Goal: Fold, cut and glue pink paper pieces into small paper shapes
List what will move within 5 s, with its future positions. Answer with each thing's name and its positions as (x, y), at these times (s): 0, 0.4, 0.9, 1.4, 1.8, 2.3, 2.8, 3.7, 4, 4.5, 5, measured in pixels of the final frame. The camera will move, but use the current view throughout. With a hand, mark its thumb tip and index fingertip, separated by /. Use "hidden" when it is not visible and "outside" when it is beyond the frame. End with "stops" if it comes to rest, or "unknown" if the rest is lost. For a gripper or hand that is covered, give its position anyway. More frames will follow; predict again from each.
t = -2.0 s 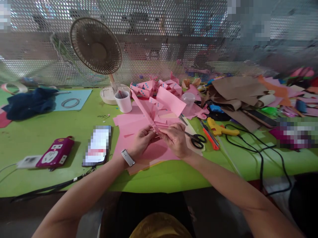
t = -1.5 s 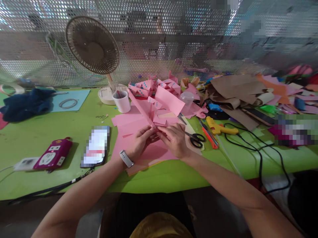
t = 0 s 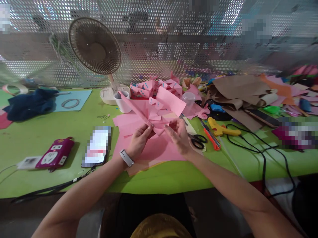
folded pink paper figure: (146, 118) (146, 118) (146, 118) (146, 118) (146, 118) (145, 119) (146, 119) (147, 120) (148, 118) (150, 118) (150, 113)
left hand: (154, 126)/(155, 128) (154, 127)/(156, 128) (155, 127)/(155, 129) (155, 127)/(155, 129) (157, 127)/(156, 131) (156, 128)/(155, 132) (157, 128)/(156, 131) (157, 129)/(156, 132) (157, 129)/(156, 131) (162, 136)/(160, 143) (155, 126)/(156, 130)
right hand: (165, 126)/(171, 123) (157, 132)/(159, 138) (157, 132)/(158, 140) (158, 131)/(158, 141) (157, 136)/(158, 140) (157, 137)/(159, 141) (157, 137)/(158, 141) (165, 128)/(161, 144) (161, 132)/(166, 141) (161, 131)/(168, 142) (160, 133)/(159, 142)

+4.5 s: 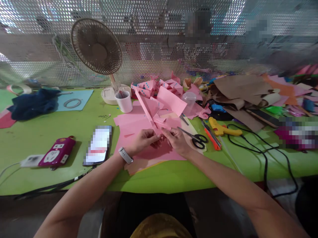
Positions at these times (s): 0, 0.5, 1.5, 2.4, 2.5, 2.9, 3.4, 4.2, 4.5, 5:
folded pink paper figure: (151, 118) (151, 112) (150, 156) (152, 124) (152, 124) (143, 126) (150, 126) (150, 120) stops
left hand: (163, 135)/(160, 143) (156, 125)/(156, 130) (148, 147)/(143, 148) (153, 124)/(156, 124) (153, 123)/(156, 125) (143, 117)/(144, 119) (153, 125)/(152, 130) (155, 129)/(156, 128) (157, 129)/(158, 129) (158, 127)/(158, 130)
right hand: (162, 130)/(168, 141) (160, 132)/(160, 142) (161, 160)/(170, 159) (155, 139)/(155, 136) (154, 140)/(154, 137) (156, 148)/(157, 150) (155, 146)/(148, 145) (158, 132)/(156, 139) stops

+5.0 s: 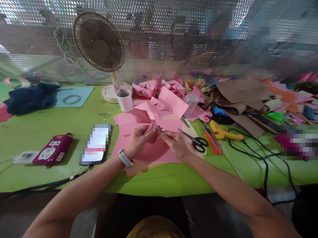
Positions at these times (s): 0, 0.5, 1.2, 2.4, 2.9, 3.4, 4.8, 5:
folded pink paper figure: (150, 120) (149, 120) (148, 120) (147, 122) (145, 123) (145, 123) (157, 123) (157, 126)
left hand: (159, 128)/(159, 132) (160, 130)/(159, 133) (158, 129)/(157, 132) (155, 127)/(155, 128) (157, 128)/(154, 131) (155, 126)/(153, 128) (142, 121)/(147, 114) (140, 121)/(146, 112)
right hand: (159, 134)/(157, 141) (159, 134)/(156, 140) (158, 134)/(154, 140) (158, 136)/(156, 141) (156, 139)/(156, 143) (159, 134)/(158, 140) (177, 124)/(174, 111) (178, 124)/(170, 119)

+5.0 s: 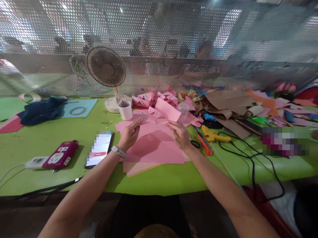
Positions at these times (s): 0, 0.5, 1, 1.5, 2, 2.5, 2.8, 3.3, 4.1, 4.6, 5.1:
folded pink paper figure: (154, 131) (159, 145) (157, 139) (154, 141) (163, 134) (162, 135) (160, 135) (156, 137) (153, 134) (153, 136) (150, 141)
slim grey metal tool: (180, 128) (180, 128) (180, 128) (180, 128) (180, 128) (180, 128) (180, 128) (180, 128) (179, 125) (197, 122) (172, 121)
left hand: (139, 127)/(144, 119) (144, 133)/(152, 127) (149, 126)/(152, 131) (157, 133)/(159, 130) (159, 136)/(160, 135) (154, 138)/(151, 143) (151, 137)/(145, 143) (146, 134)/(141, 141) (143, 132)/(139, 139) (143, 133)/(139, 141) (145, 139)/(142, 145)
right hand: (171, 128)/(165, 124) (165, 133)/(159, 142) (160, 133)/(158, 134) (178, 117)/(170, 122) (175, 119)/(173, 128) (183, 121)/(185, 132) (198, 135)/(194, 137) (210, 132)/(206, 132) (179, 127)/(180, 127) (202, 123)/(201, 122) (171, 120)/(167, 117)

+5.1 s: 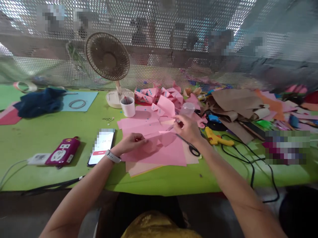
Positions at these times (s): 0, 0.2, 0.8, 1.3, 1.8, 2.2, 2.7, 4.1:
yellow hot glue gun: (216, 138) (216, 138) (214, 137) (214, 136) (228, 125) (172, 130) (167, 142) (163, 144)
slim grey metal tool: (178, 124) (174, 127) (180, 140) stops
left hand: (148, 141)/(144, 145) (148, 138)/(145, 142) (149, 138)/(147, 141) (143, 138)/(141, 136) (146, 142)/(143, 141) stops
right hand: (176, 122)/(172, 118) (169, 126)/(167, 128) (205, 137)/(195, 128) (223, 144)/(216, 135) (215, 131)/(212, 127) (166, 140)/(166, 136) (163, 149)/(162, 148) (161, 150)/(161, 148)

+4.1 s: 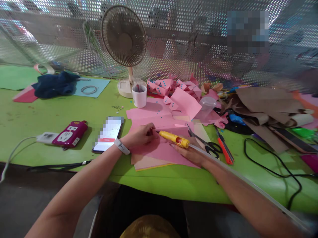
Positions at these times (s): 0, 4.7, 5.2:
folded pink paper figure: (159, 139) (165, 136) (166, 134)
yellow hot glue gun: (175, 139) (207, 129) (249, 130)
right hand: (173, 145)/(172, 143) (191, 135)/(194, 130) (243, 138)/(249, 123)

